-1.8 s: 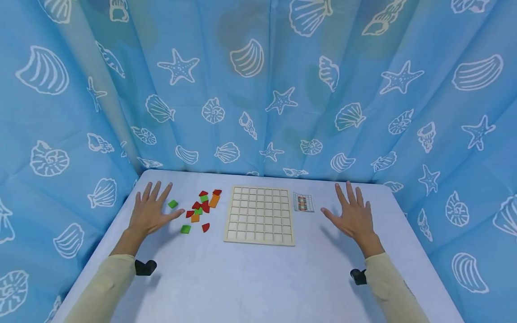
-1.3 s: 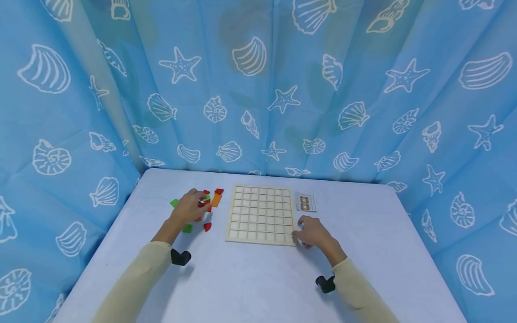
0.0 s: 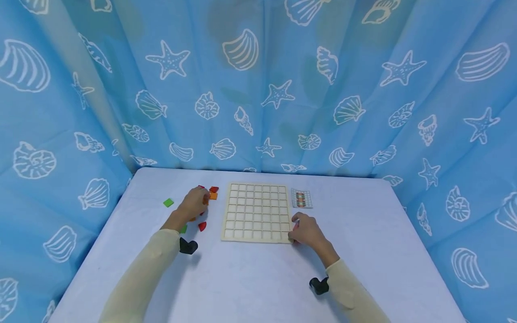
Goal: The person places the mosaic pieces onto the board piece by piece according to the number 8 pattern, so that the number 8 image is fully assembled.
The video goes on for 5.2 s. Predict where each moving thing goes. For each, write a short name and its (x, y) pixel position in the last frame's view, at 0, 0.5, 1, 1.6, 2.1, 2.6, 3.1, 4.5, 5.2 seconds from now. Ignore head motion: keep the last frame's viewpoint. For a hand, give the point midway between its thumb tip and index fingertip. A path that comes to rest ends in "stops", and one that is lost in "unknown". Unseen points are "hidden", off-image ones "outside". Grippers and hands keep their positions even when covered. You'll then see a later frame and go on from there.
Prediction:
orange square tile: (213, 197) (214, 195) (236, 197) (254, 194) stops
red quarter-circle tile: (214, 188) (214, 188) (214, 188) (214, 188) (214, 188) (214, 188) hidden (260, 195) (267, 196)
left hand: (215, 202) (225, 195) (245, 197) (261, 195) (265, 193) (265, 193) (228, 186) (267, 196) (273, 195)

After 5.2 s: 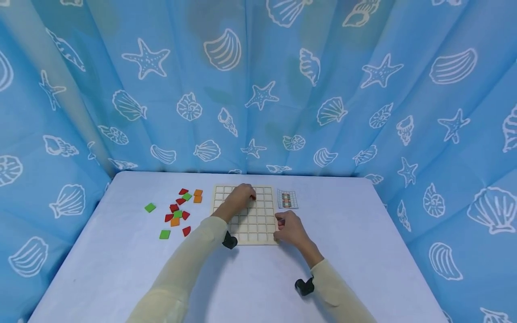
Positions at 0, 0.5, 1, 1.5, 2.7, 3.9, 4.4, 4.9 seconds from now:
green square tile: (187, 196) (187, 196) (188, 195) (189, 194) (235, 202) (252, 206) stops
left hand: (259, 197) (247, 190) (198, 195) (200, 196) (242, 201) (255, 204) (200, 195) (191, 189)

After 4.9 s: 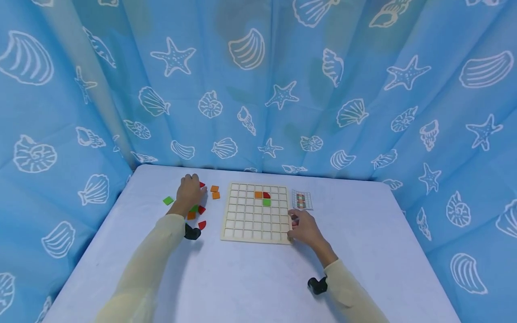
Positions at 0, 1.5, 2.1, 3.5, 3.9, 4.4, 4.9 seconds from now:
red quarter-circle tile: (202, 185) (261, 209) (267, 208) stops
left hand: (207, 185) (267, 209) (271, 210) (231, 189) (227, 194) (226, 196) (235, 196)

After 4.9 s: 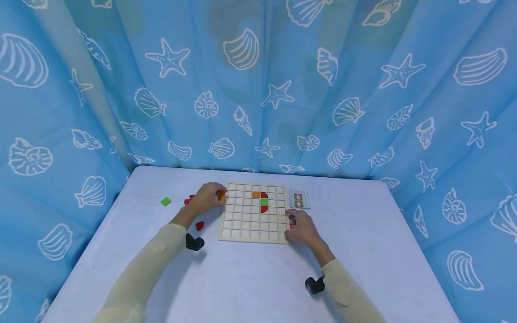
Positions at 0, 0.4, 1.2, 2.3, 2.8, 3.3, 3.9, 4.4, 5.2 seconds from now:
orange square tile: (221, 196) (247, 204) (255, 207) stops
red quarter-circle tile: (193, 197) (193, 197) (193, 197) hidden (194, 194) (197, 196) (198, 195) (213, 194) (246, 208)
left hand: (232, 196) (256, 204) (263, 205) (212, 196) (205, 196) (209, 199) (211, 197) (224, 195) (257, 206)

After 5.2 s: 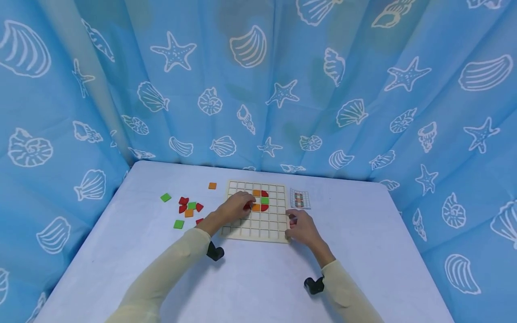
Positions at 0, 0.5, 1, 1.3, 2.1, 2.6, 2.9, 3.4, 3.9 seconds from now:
green square tile: (166, 197) (166, 197) (166, 197) (166, 197) (165, 196) (167, 196) (167, 195) (175, 196) (219, 193)
left hand: (258, 205) (254, 202) (245, 196) (217, 189) (178, 197) (179, 196) (180, 197) (189, 195) (229, 192)

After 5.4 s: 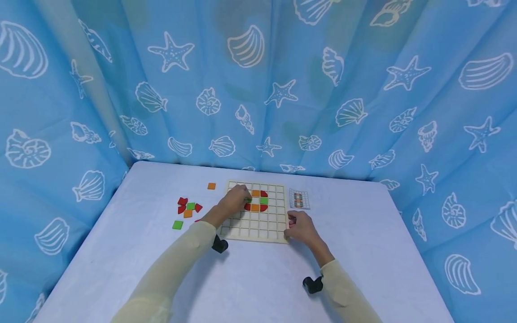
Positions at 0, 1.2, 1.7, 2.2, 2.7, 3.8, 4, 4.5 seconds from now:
red quarter-circle tile: (183, 201) (183, 201) (175, 199) (189, 193) (210, 198) (203, 195) stops
left hand: (255, 199) (191, 206) (188, 200) (202, 193) (223, 198) (212, 197) stops

